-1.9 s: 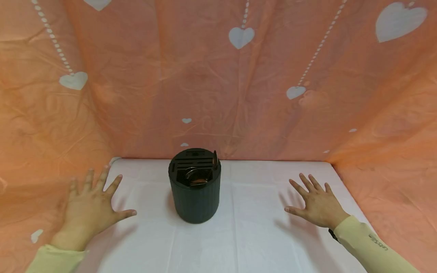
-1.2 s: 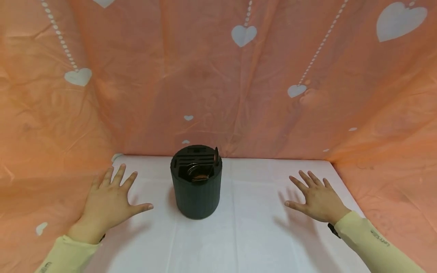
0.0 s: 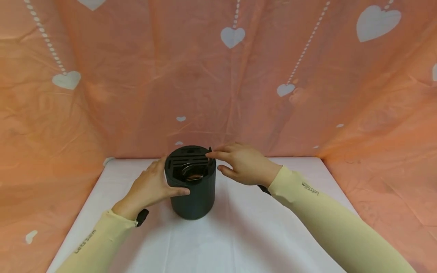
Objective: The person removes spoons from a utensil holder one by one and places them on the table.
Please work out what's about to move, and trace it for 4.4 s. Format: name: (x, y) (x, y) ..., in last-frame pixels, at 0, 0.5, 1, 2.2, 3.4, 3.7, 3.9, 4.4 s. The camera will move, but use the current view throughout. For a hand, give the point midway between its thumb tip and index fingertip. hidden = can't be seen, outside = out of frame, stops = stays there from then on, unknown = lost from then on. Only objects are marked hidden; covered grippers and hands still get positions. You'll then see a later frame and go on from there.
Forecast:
silver spoon with patterned white handle: (210, 154) (207, 154) (207, 151) (255, 181) (231, 204) (229, 204) (228, 203) (228, 208)
right hand: (211, 163) (207, 161) (213, 137) (251, 162) (226, 187) (224, 187) (224, 188) (224, 193)

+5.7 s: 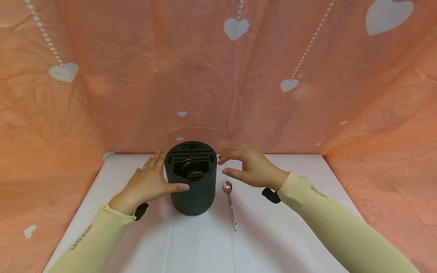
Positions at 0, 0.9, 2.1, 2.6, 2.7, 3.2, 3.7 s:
long gold spoon: hidden hidden (195, 169) (196, 166) (196, 164) (201, 151) (231, 134)
right hand: (218, 169) (196, 177) (200, 168) (199, 165) (198, 164) (207, 139) (247, 107)

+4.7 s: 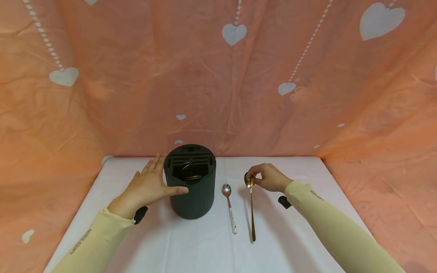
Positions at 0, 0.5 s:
right hand: (246, 182) (239, 188)

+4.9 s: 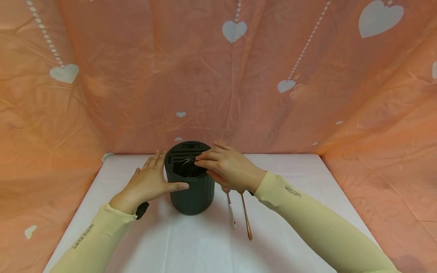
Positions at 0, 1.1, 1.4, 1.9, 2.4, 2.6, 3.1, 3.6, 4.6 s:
silver spoon with plain white handle: (197, 166) (200, 159) (210, 150) (246, 153) (263, 185) (265, 192) (263, 203) (260, 203) (260, 206)
right hand: (199, 167) (206, 143) (221, 129) (253, 132) (262, 166) (262, 173) (256, 185) (252, 187) (252, 190)

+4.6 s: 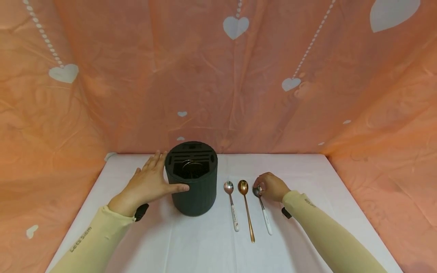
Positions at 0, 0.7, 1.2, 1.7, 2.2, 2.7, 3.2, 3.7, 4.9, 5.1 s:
gold spoon with dark green handle: hidden hidden hidden hidden hidden hidden hidden (194, 168) (194, 162) (195, 159)
right hand: (255, 191) (265, 173) (255, 167) (237, 163) (204, 164) (196, 169) (198, 168) (198, 169) (198, 156) (199, 152)

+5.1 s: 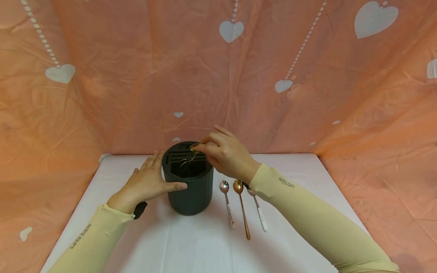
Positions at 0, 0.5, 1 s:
gold spoon with dark green handle: (193, 158) (205, 142) (241, 146)
right hand: (197, 151) (211, 127) (248, 120)

